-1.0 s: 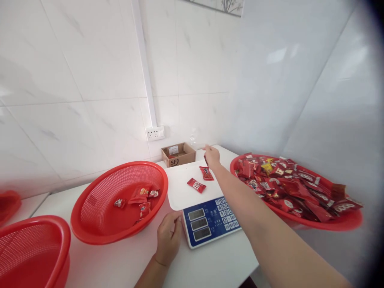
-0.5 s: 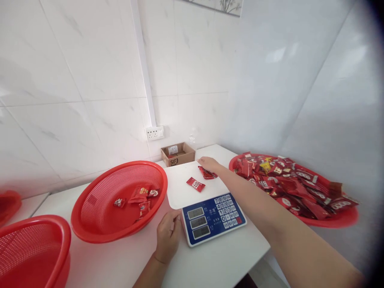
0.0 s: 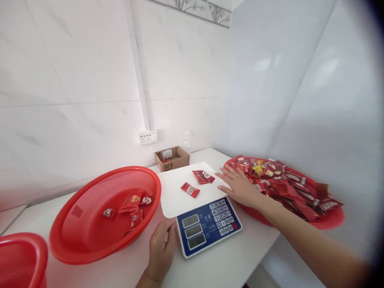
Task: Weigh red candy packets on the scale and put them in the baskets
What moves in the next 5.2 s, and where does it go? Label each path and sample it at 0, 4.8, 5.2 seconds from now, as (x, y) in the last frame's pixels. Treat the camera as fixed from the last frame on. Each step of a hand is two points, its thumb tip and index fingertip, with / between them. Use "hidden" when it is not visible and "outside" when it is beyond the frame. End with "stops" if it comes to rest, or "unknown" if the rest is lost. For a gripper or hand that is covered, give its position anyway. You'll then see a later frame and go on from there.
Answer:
left hand: (173, 228)/(178, 223) (220, 276)/(212, 229) (224, 260)/(224, 230)
right hand: (218, 186)/(215, 174) (262, 258)/(245, 221) (233, 191)/(227, 178)

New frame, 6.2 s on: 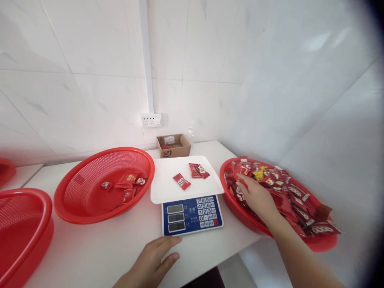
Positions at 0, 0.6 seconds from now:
small red candy packet: (241, 182) (194, 179)
left hand: (177, 255)/(183, 241) (164, 253)/(170, 242)
right hand: (238, 181)/(235, 175) (196, 178)/(197, 167)

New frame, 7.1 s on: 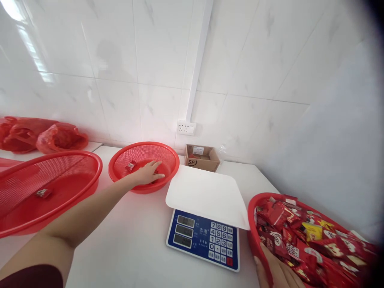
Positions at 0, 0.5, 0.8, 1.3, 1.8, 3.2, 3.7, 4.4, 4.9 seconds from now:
dark red candy packet with white logo: hidden hidden hidden hidden (277, 202) (212, 188) stops
yellow candy packet: (315, 229) (315, 229) (315, 229) (315, 229) hidden hidden hidden (221, 196) (212, 189)
left hand: (164, 174)/(163, 164) (163, 183)/(165, 176) (164, 200)/(168, 187) (162, 202)/(168, 192) (160, 202)/(165, 197) (159, 202)/(164, 201) (159, 203)/(165, 202) (158, 202)/(165, 202) (157, 200)/(163, 198)

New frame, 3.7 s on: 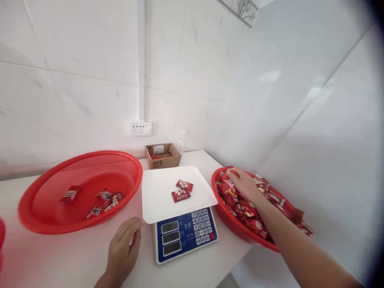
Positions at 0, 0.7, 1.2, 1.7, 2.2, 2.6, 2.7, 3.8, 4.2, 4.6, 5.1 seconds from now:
dark red candy packet with white logo: (185, 186) (185, 186) (185, 186) (189, 176) (214, 183) (186, 192) (187, 194) hidden hidden hidden hidden
yellow candy packet: hidden (194, 188) (181, 185) stops
left hand: (136, 229)/(144, 225) (135, 229)/(144, 224) (133, 227)/(140, 221) stops
right hand: (227, 172)/(225, 174) (195, 177)/(196, 181) (194, 184)/(192, 185) (190, 180)/(188, 174) (208, 184)/(208, 183) (186, 196)/(183, 188) (185, 197)/(181, 190) (242, 210)/(240, 199) (257, 198)/(251, 194) (255, 200)/(247, 194) (251, 199)/(243, 194)

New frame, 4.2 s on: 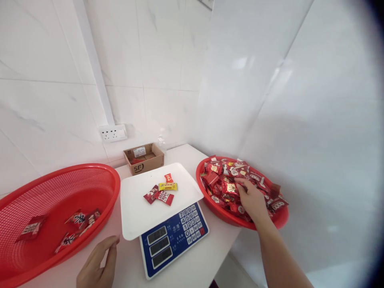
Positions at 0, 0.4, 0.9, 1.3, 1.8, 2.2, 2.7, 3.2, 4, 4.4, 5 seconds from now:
red candy packet with gold print: (230, 189) (227, 190) (224, 192) (183, 182) (182, 191) (181, 198) stops
red and orange candy packet: hidden hidden hidden hidden hidden hidden (222, 166) (233, 159) (181, 179) hidden hidden
left hand: (113, 247)/(117, 241) (114, 246)/(117, 240) (115, 247)/(119, 241) (112, 249)/(120, 244) (113, 250)/(120, 245) (115, 249)/(119, 242) (118, 249)/(121, 243) (118, 248)/(121, 242) (115, 249)/(123, 245) stops
right hand: (239, 185)/(234, 181) (238, 187)/(230, 182) (234, 186)/(227, 183) (190, 180)/(186, 177) (164, 193)/(165, 180) (178, 177)/(178, 166) (220, 170)/(223, 162) (227, 157)/(231, 158) (179, 178)/(178, 169) (161, 197)/(163, 180) (159, 198)/(158, 183)

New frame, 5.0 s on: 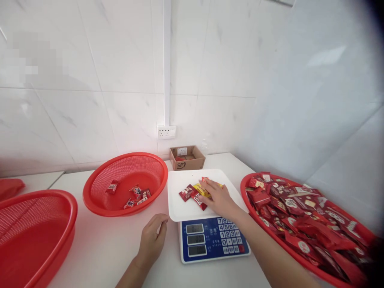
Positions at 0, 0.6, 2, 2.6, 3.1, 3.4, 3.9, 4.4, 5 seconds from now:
red plastic basket: (33, 238) (33, 238) hidden (137, 183) (143, 188) stops
dark red candy packet with white logo: (187, 193) (187, 193) (187, 193) (187, 193) (187, 193) (187, 193) (187, 191) (164, 195) (136, 200)
yellow candy packet: (201, 190) (201, 190) (201, 190) (201, 190) (201, 190) (201, 190) (214, 193) (162, 171) (156, 189)
left hand: (164, 221)/(169, 222) (159, 215)/(162, 208) unknown
right hand: (201, 195)/(200, 181) (257, 225)/(251, 211) (260, 231)/(252, 214) (257, 234)/(249, 211) unknown

